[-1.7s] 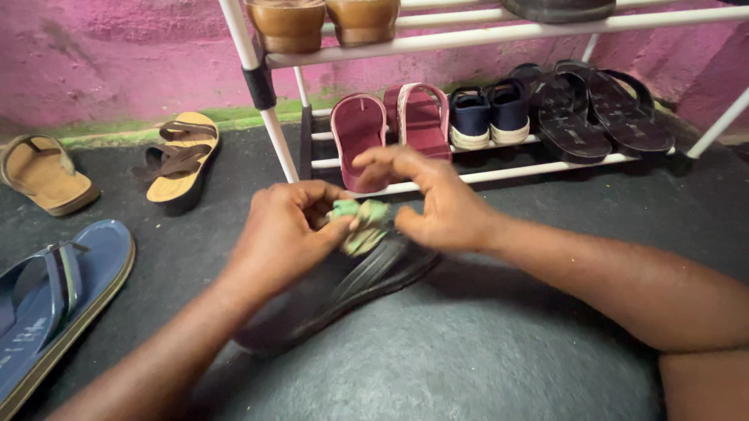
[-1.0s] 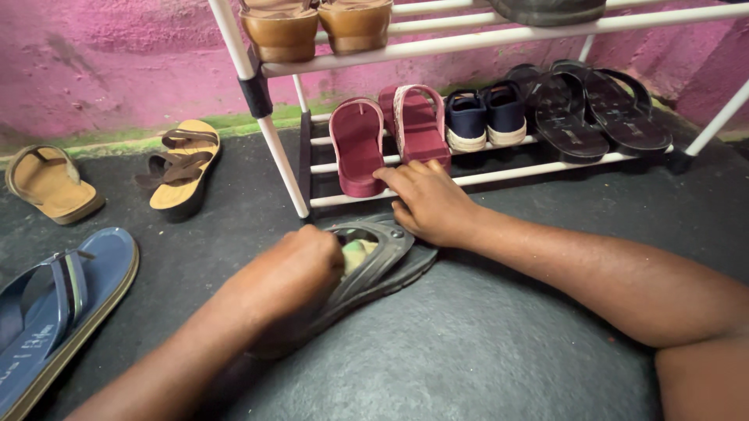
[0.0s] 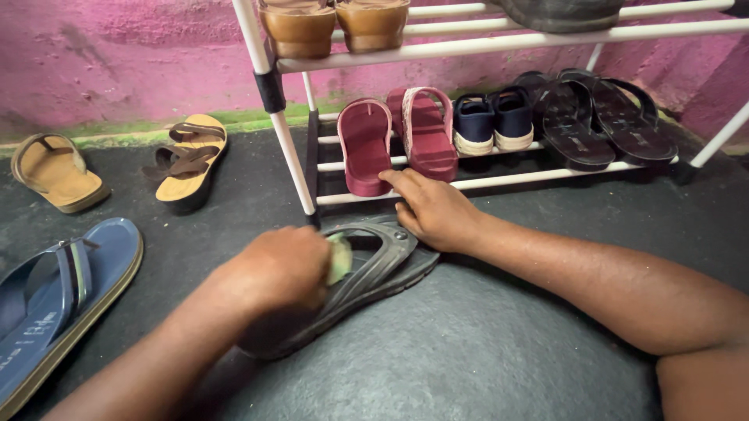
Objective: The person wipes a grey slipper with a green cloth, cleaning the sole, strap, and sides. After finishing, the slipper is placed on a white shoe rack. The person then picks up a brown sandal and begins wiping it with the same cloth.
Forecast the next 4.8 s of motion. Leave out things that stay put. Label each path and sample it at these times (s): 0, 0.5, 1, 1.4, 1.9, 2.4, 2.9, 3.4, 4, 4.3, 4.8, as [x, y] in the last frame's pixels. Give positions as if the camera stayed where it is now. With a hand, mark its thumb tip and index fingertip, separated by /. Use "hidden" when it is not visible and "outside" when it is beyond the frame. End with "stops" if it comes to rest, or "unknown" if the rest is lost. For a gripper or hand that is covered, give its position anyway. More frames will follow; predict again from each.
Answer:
grey slipper: [342, 284] [350, 295] [335, 293] [346, 285] [355, 281] [348, 272] [351, 280] [334, 264] [333, 263] [341, 263] [335, 262]
green cloth: [337, 258] [370, 256] [325, 230] [337, 263] [319, 265] [302, 267] [363, 262] [294, 247] [279, 245] [334, 236] [288, 273]
left hand: [312, 285]/[312, 276] [362, 268]/[381, 244] [319, 275]/[343, 260] [314, 273]/[333, 267] [346, 275]/[377, 252] [285, 263]/[284, 262] [347, 269]/[372, 255] [273, 249]/[283, 236] [281, 250]/[261, 231] [341, 244]/[318, 239] [287, 288]/[278, 286]
right hand: [400, 208]/[383, 173] [399, 205]/[383, 174] [362, 311]/[326, 231] [432, 250]/[400, 231] [421, 290]/[349, 218] [408, 264]/[357, 206] [406, 261]/[349, 210] [398, 254]/[353, 206] stops

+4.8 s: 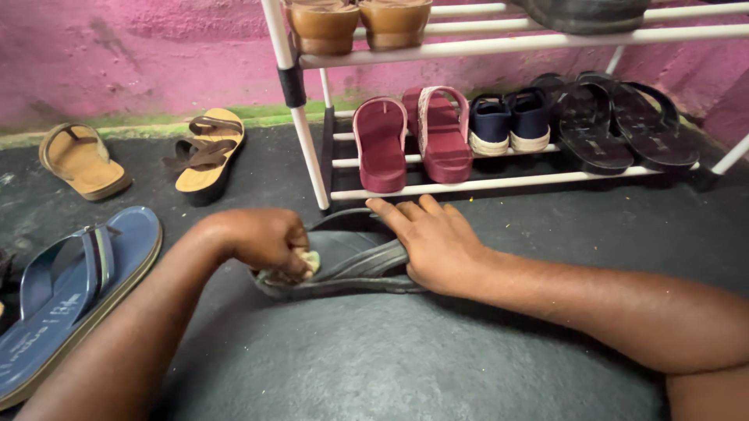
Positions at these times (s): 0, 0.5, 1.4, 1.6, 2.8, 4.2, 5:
grey slipper: [351, 255] [360, 271] [351, 265] [358, 258] [366, 267] [379, 262] [419, 229]
green cloth: [304, 264] [388, 246] [368, 245] [397, 245] [416, 193] [436, 169] [532, 154]
left hand: [304, 279]/[294, 276] [383, 247]/[370, 249] [341, 297]/[348, 286] [341, 292]/[371, 276] [362, 219]/[358, 239] [372, 221]/[358, 236] [417, 297]/[401, 206]
right hand: [413, 248]/[373, 196] [422, 258]/[372, 180] [376, 300]/[359, 284] [401, 247]/[404, 236] [445, 185]/[437, 175] [453, 163]/[444, 155] [528, 178]/[533, 117]

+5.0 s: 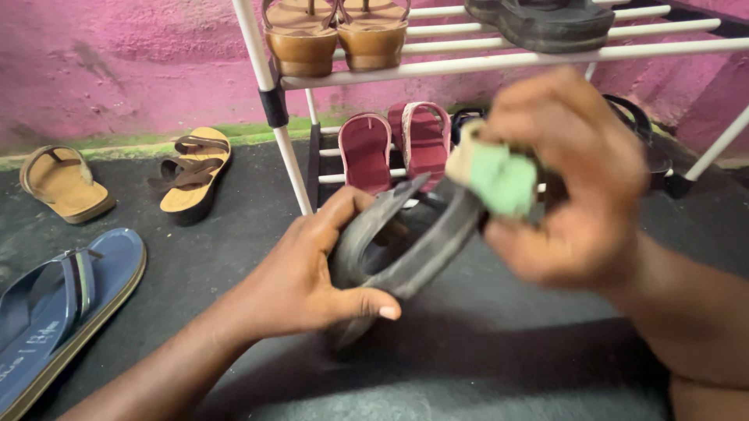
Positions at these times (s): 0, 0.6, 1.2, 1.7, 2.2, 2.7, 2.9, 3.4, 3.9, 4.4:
grey slipper: [398, 248] [382, 225] [369, 208] [383, 282] [361, 288] [358, 268] [346, 268] [357, 267] stops
green cloth: [497, 175] [438, 149] [422, 160] [411, 206] [352, 266] [391, 212] [379, 204] [432, 189] [423, 192] [403, 196]
left hand: [397, 316]/[381, 225] [407, 264]/[368, 200] [386, 253]/[361, 211] [393, 315]/[414, 260] [320, 242]/[359, 245] [348, 259]/[353, 265] [339, 264]/[348, 267] [340, 266]/[346, 273] [343, 271]/[332, 265] [334, 263]/[333, 261]
right hand: [496, 197]/[495, 141] [439, 171]/[443, 118] [435, 181]/[420, 173] [433, 217]/[405, 194] [383, 283]/[358, 242] [406, 250]/[393, 223] [406, 252]/[397, 225] [449, 200]/[445, 198] [442, 206]/[441, 194] [438, 213]/[429, 185]

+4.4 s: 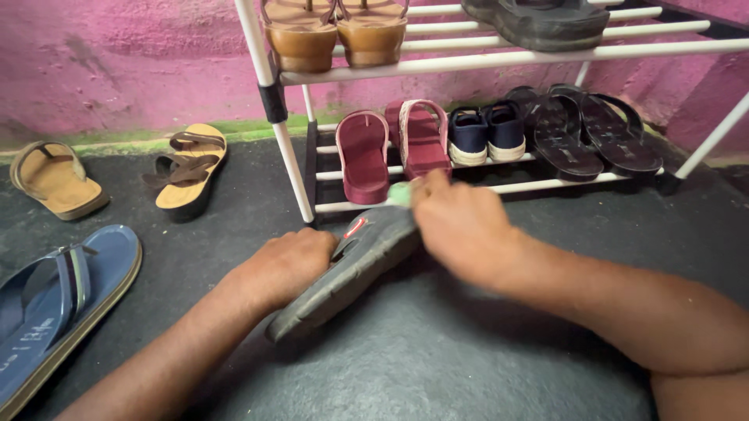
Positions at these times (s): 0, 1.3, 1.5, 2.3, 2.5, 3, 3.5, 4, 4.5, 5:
grey slipper: [355, 267] [356, 271] [351, 274] [354, 261] [373, 280] [365, 303] [370, 298] [372, 297] [372, 299] [371, 306]
green cloth: [400, 194] [404, 216] [346, 259] [412, 199] [446, 216] [386, 278] [422, 271] [437, 244] [438, 277] [372, 291]
left hand: [331, 261]/[329, 260] [333, 270]/[326, 259] [330, 264]/[330, 251] [335, 263]/[330, 246] [332, 293]/[329, 265] [330, 335]/[345, 297] [332, 331]/[339, 298] [336, 330]/[348, 287] [332, 330]/[348, 287] [326, 332]/[342, 293]
right hand: [435, 212]/[426, 184] [424, 243]/[418, 233] [388, 290]/[365, 262] [445, 221]/[439, 208] [467, 210]/[468, 209] [395, 290]/[385, 276] [438, 276]/[421, 270] [437, 253]/[433, 242] [449, 288]/[439, 282] [393, 307]/[383, 303]

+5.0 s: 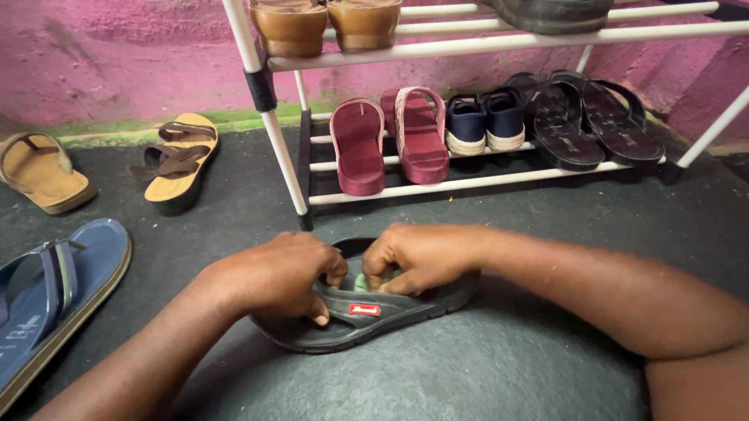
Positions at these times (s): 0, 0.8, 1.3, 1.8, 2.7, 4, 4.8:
grey slipper: [366, 298] [378, 293] [370, 286] [370, 286] [412, 285] [372, 334] [321, 334]
green cloth: [367, 283] [440, 269] [409, 238] [408, 260] [410, 230] [403, 232] [421, 258]
left hand: [320, 325]/[337, 285] [337, 324]/[371, 272] [336, 291]/[339, 244] [341, 288]/[352, 236] [333, 282]/[328, 191] [328, 251]/[352, 230] [342, 234]/[330, 232]
right hand: [389, 299]/[379, 295] [454, 281]/[441, 275] [428, 242]/[412, 233] [426, 268]/[410, 257] [407, 243]/[406, 236] [402, 244]/[391, 234] [416, 251]/[408, 252]

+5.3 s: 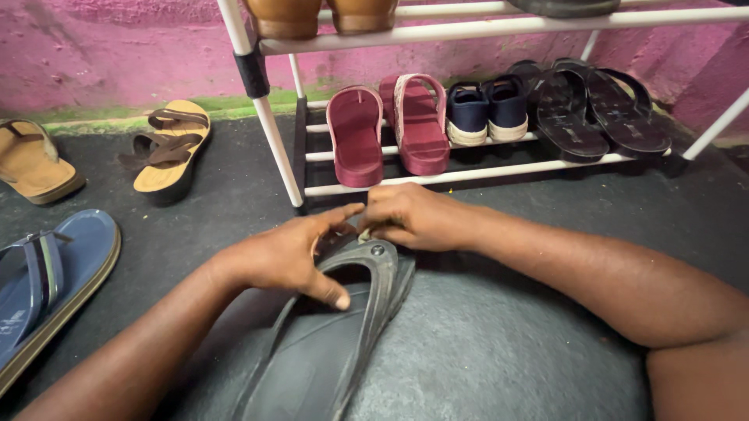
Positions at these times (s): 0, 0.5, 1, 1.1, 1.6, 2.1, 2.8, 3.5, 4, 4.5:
grey slipper: [325, 333] [313, 327] [316, 323] [313, 326] [313, 323] [319, 321] [346, 311] [339, 316] stops
green cloth: [366, 234] [382, 230] [410, 244] [371, 236] [435, 242] [434, 252] [425, 228] [393, 284] [390, 302] [376, 257]
left hand: [341, 303]/[356, 208] [337, 263]/[359, 215] [338, 265]/[356, 211] [338, 264]/[359, 210] [337, 265]/[358, 209] [342, 259]/[356, 201] [346, 249]/[354, 214] [347, 252]/[358, 223] [344, 252]/[357, 224] [343, 249]/[352, 224]
right hand: [379, 241]/[366, 233] [391, 237]/[374, 228] [401, 248]/[390, 245] [375, 247]/[364, 238] [442, 252]/[428, 248] [431, 252]/[419, 252] [421, 230]/[417, 224] [411, 276]/[396, 269] [397, 302]/[394, 291] [382, 262]/[374, 256]

